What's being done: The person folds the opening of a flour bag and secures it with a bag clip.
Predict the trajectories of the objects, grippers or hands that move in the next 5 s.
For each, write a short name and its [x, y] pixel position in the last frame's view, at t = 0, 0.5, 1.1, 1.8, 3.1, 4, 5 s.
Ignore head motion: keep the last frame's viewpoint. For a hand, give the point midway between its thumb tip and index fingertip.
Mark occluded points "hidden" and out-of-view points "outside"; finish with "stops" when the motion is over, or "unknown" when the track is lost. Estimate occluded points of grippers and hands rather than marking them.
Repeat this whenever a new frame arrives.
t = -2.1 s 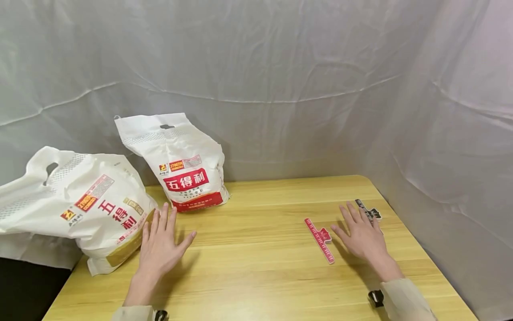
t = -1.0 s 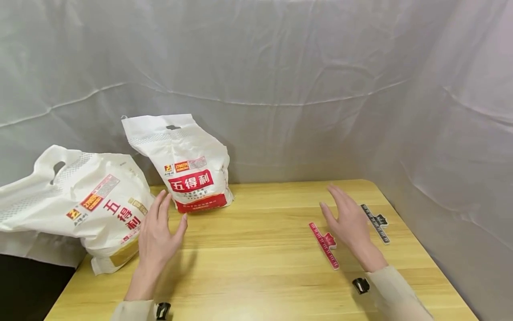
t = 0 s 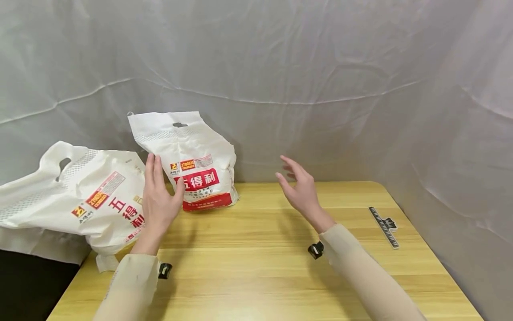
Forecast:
white flour bag with red label: [192, 162] [192, 162] [192, 162] [191, 161] [196, 162] [217, 160] [241, 160]
left hand: [171, 167] [166, 157] [171, 160] [177, 164] [184, 165] [205, 163] [230, 162]
right hand: [280, 166] [252, 157] [232, 157] [224, 164] [226, 167] [245, 166] [268, 165]

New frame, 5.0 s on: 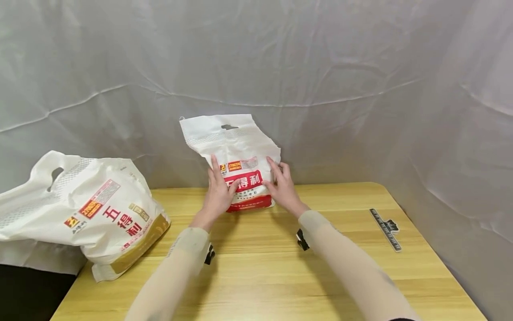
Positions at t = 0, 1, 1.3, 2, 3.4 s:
white flour bag with red label: [238, 164] [270, 162] [282, 160] [299, 160] [300, 160]
left hand: [227, 167] [261, 166] [272, 165] [289, 166] [296, 144]
right hand: [266, 169] [299, 169] [310, 169] [327, 170] [345, 161]

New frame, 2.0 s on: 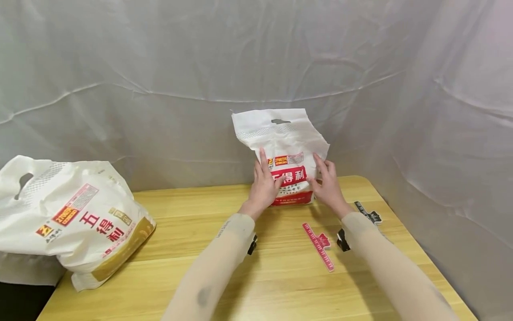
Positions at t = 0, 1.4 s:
left hand: [275, 162] [281, 141]
right hand: [313, 165] [329, 156]

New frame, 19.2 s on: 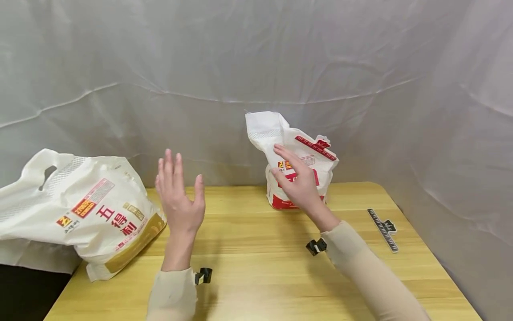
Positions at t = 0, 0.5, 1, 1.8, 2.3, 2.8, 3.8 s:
white flour bag with gold base: [84, 211] [84, 211] [84, 211] [78, 209] [79, 210] [84, 207] [130, 188]
left hand: [190, 165] [122, 200] [50, 241] [78, 235] [82, 233] [85, 230] [122, 206]
right hand: [274, 159] [233, 164] [188, 169] [146, 197] [140, 203] [142, 204] [177, 197]

